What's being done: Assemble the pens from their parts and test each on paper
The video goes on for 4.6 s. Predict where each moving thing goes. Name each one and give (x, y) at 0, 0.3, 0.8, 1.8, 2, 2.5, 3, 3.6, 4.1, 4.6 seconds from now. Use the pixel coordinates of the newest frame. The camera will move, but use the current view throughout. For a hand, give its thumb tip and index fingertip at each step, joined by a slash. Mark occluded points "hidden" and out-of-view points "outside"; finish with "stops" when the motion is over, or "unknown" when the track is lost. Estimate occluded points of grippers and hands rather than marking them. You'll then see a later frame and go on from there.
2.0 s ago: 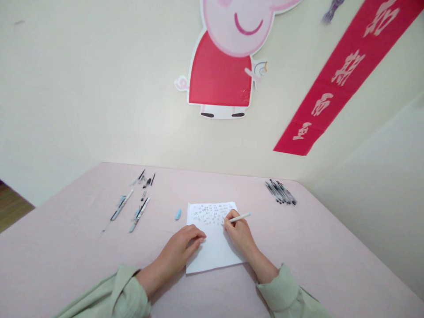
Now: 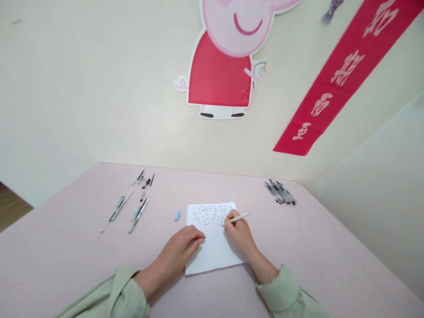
white pen: (237, 218) (239, 218) (240, 217) (240, 225) (233, 226) (226, 226) (224, 230) (224, 229) (208, 220) (271, 194)
light blue pen cap: (178, 216) (178, 216) (178, 216) (177, 215) (181, 211) (196, 226) (200, 233) (201, 232) (190, 218) (259, 183)
left hand: (201, 240)/(205, 242) (201, 240)/(205, 242) (202, 240)/(205, 243) (176, 217)/(175, 217) (180, 216)/(182, 215) (195, 229)/(197, 227) (200, 237)/(202, 236) (201, 236)/(203, 237) (187, 222)/(191, 217) (187, 219)/(189, 212)
right hand: (227, 221)/(228, 225) (228, 220)/(229, 225) (229, 216)/(231, 222) (225, 218)/(224, 223) (222, 219)/(217, 217) (219, 222)/(223, 227) (214, 227)/(218, 231) (213, 226)/(217, 230) (223, 224)/(221, 223) (278, 204)/(276, 204)

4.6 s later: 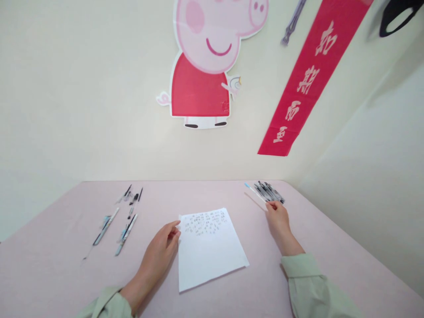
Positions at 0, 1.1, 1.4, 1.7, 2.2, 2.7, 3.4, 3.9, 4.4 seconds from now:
white pen: (260, 196) (269, 194) stops
light blue pen cap: (248, 186) (264, 186) stops
white patterned pen barrel: (127, 235) (127, 235) (127, 235) (134, 229) (145, 221) (159, 223) stops
black ink refill: (127, 230) (127, 230) (127, 230) (133, 226) (143, 222) (161, 223) (159, 224) (160, 225) (173, 224)
left hand: (178, 232)/(180, 224) (179, 235)/(185, 231) (180, 237)/(186, 237) (153, 229)/(155, 223) (144, 228)/(147, 224) (160, 225)/(159, 219) (157, 226)/(156, 227) (157, 229)/(154, 230) (171, 227)/(171, 228)
right hand: (267, 205)/(266, 205) (247, 201)/(244, 199) (197, 245)/(191, 248) (201, 243)/(196, 246) (200, 242)/(195, 246) (202, 242)/(195, 246) (202, 242)/(196, 245) (202, 242)/(196, 246) (200, 240)/(194, 242)

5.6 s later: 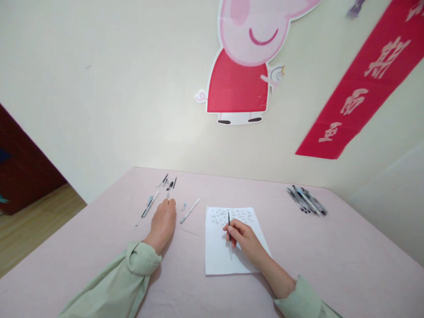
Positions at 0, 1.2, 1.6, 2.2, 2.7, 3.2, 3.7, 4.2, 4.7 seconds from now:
white patterned pen barrel: (190, 211) (190, 211) (190, 211) (190, 211) (194, 210) (219, 225) stops
black ink refill: (230, 232) (224, 235) (225, 236) (227, 232) (236, 230) (252, 212) (251, 212) (249, 213) (230, 220)
small pen tip cone: hidden (211, 222) (214, 225) (216, 220) (231, 207) (263, 204) (263, 206) (263, 208) (241, 217)
left hand: (170, 210)/(174, 210) (212, 223)/(209, 220) (216, 225)/(211, 222) (217, 225)/(214, 222) (190, 214)/(189, 215) (212, 229)/(211, 231) (211, 230)/(211, 232) (212, 228)/(211, 230) (213, 229)/(217, 231)
right hand: (227, 227)/(227, 233) (223, 236)/(219, 241) (222, 236)/(220, 244) (225, 230)/(221, 237) (233, 222)/(229, 227) (253, 208)/(248, 210) (253, 208)/(248, 210) (252, 209)/(246, 210) (230, 226)/(226, 227)

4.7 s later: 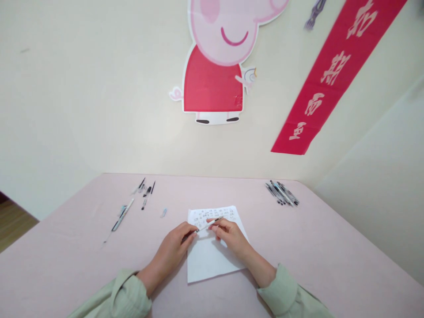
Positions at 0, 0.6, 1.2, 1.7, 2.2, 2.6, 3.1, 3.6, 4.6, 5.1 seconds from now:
white patterned pen barrel: (199, 230) (198, 229) (198, 230) (198, 231) (198, 230) (198, 231) (198, 231) (200, 230) (237, 224) (227, 234)
small pen tip cone: (223, 217) (220, 224) hidden hidden hidden hidden hidden hidden (220, 221) (209, 231)
left hand: (195, 233)/(199, 235) (192, 232)/(196, 232) (192, 233)/(197, 233) (192, 233)/(198, 233) (193, 233)/(198, 233) (192, 233)/(197, 234) (193, 233)/(197, 234) (193, 234)/(197, 233) (187, 231)/(192, 224) (199, 245)/(203, 234)
right hand: (212, 228)/(209, 230) (217, 226)/(215, 224) (216, 227)/(217, 231) (215, 227)/(219, 236) (216, 227)/(218, 235) (215, 230)/(217, 234) (215, 229)/(220, 237) (215, 230)/(211, 225) (223, 222)/(225, 224) (213, 233)/(213, 233)

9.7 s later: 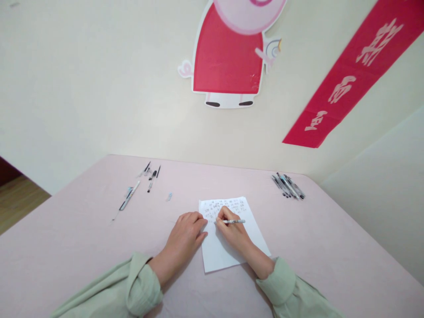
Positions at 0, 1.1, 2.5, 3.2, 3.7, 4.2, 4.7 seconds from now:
white patterned pen barrel: (231, 222) (236, 219) (226, 216) (226, 216) (216, 208) (209, 209) (208, 210)
translucent blue-gray pen cap: (170, 196) (176, 200) (199, 217) (203, 222) (194, 210) (186, 207) (186, 207)
small pen tip cone: (215, 222) hidden (205, 216) hidden hidden hidden hidden
left hand: (204, 233)/(208, 226) (176, 201)/(178, 199) (205, 220)/(203, 216) (208, 223)/(211, 228) (201, 212)/(202, 212) (196, 206)/(197, 205) (196, 207)/(198, 205)
right hand: (220, 221)/(222, 223) (222, 212)/(217, 212) (221, 214)/(219, 217) (222, 212)/(220, 218) (226, 207)/(222, 208) (221, 211)/(220, 210) (221, 211)/(220, 213)

